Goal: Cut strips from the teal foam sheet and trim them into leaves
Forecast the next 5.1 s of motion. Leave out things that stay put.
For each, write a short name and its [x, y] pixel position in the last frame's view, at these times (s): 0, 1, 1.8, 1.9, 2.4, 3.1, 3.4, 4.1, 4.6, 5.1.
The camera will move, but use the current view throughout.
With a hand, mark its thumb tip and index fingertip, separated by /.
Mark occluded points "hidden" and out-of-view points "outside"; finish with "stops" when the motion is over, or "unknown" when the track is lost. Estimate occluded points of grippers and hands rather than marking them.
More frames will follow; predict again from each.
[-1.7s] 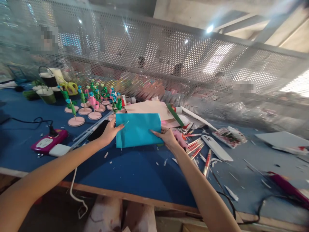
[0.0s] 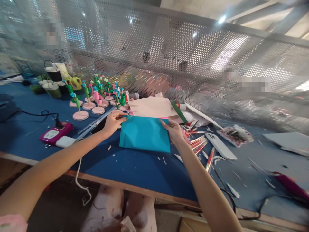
teal foam sheet: [145, 134] [146, 132] [147, 133] [147, 134] [148, 134] [150, 125] [152, 128] [146, 148] [145, 148] [144, 150]
left hand: [129, 118]/[128, 115] [129, 117]/[129, 115] [130, 120]/[130, 116] [130, 120]/[130, 116] [131, 121]/[131, 116] [132, 112]/[134, 108] [135, 114]/[137, 110] [122, 158]/[136, 156] [139, 154]/[138, 153] [137, 155]/[144, 141]
right hand: [162, 123]/[161, 120] [166, 118]/[164, 120] [168, 118]/[164, 120] [168, 118]/[164, 120] [168, 118]/[166, 122] [175, 112]/[173, 115] [177, 114]/[175, 118] [169, 162]/[162, 163] [146, 146]/[147, 152] [146, 146]/[142, 134]

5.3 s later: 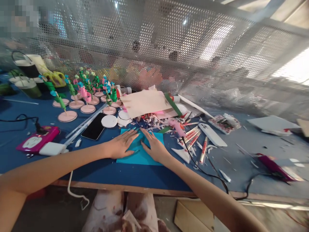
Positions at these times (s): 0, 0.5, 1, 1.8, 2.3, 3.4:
teal foam sheet: [140, 148] [141, 148] [142, 152] [142, 152] [139, 153] [136, 89]
pink glue gun: [177, 128] [177, 128] [177, 128] [188, 126] stops
left hand: [133, 152]/[138, 135] [133, 152]/[135, 132] [133, 160]/[139, 139] [128, 161]/[132, 135] [137, 144]/[137, 126] [125, 89]/[119, 85]
right hand: [142, 143]/[140, 129] [146, 143]/[149, 128] [139, 149]/[139, 130] [149, 143]/[158, 125] [149, 143]/[152, 132] [144, 100]/[141, 107]

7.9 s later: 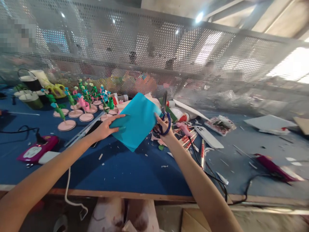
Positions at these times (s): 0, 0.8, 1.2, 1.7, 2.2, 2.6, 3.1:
teal foam sheet: [136, 121] [134, 118] [133, 115] [130, 114] [134, 126] [128, 128] [130, 117]
blue-handled scissors: [164, 117] [155, 120] [160, 114] [157, 119] [159, 116] stops
left hand: [121, 130]/[124, 115] [123, 108]/[122, 100] [129, 128]/[130, 119] [122, 115]/[121, 107] [127, 123]/[131, 112] [130, 108]/[129, 108] [137, 107]/[134, 105]
right hand: [156, 116]/[157, 118] [146, 123]/[152, 125] [151, 120]/[155, 119] [149, 123]/[154, 122] [149, 118]/[157, 124] [148, 118]/[151, 122] [146, 119]/[149, 118]

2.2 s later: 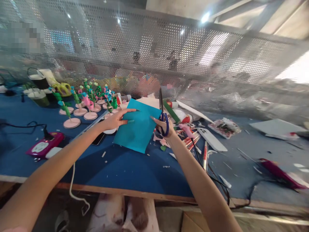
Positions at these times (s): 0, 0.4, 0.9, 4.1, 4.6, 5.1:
teal foam sheet: [137, 126] [131, 127] [134, 117] [127, 95] stops
left hand: [131, 123]/[135, 112] [134, 108]/[133, 108] [141, 107]/[138, 105] [137, 109]/[135, 103] stops
right hand: [152, 118]/[160, 125] [152, 118]/[154, 122] [149, 119]/[153, 118] unknown

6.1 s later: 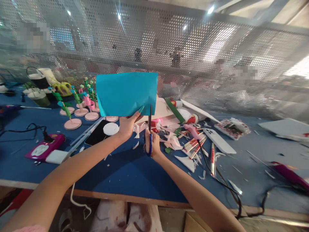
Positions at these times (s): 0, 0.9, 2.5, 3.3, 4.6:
teal foam sheet: [127, 95] [131, 98] [136, 101] [136, 103] [136, 106]
blue-handled scissors: [150, 130] [152, 130] [154, 129] [156, 128] [157, 128]
left hand: [141, 111]/[137, 103] [144, 115]/[140, 106] [146, 117]/[144, 110] [147, 119]/[144, 111] [149, 122]/[147, 117]
right hand: [145, 129]/[147, 139] [147, 128]/[145, 136] [149, 127]/[148, 135] [151, 126]/[149, 135] [152, 125]/[152, 134]

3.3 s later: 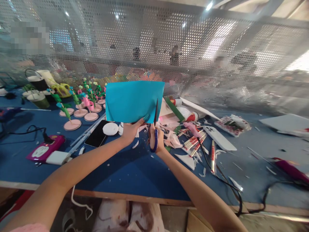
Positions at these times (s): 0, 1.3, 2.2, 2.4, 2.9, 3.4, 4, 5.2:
teal foam sheet: [134, 102] [135, 105] [138, 108] [138, 108] [136, 107] [138, 110] [137, 110] [138, 107]
left hand: [146, 118]/[143, 110] [148, 121]/[146, 116] [150, 124]/[148, 122] [150, 124]/[148, 123] [148, 125]/[147, 123] [152, 128]/[149, 128] [150, 128]/[147, 129] [146, 117]/[143, 118]
right hand: [150, 124]/[149, 134] [151, 124]/[151, 133] [154, 122]/[152, 130] [154, 122]/[153, 131] [153, 122]/[153, 133] stops

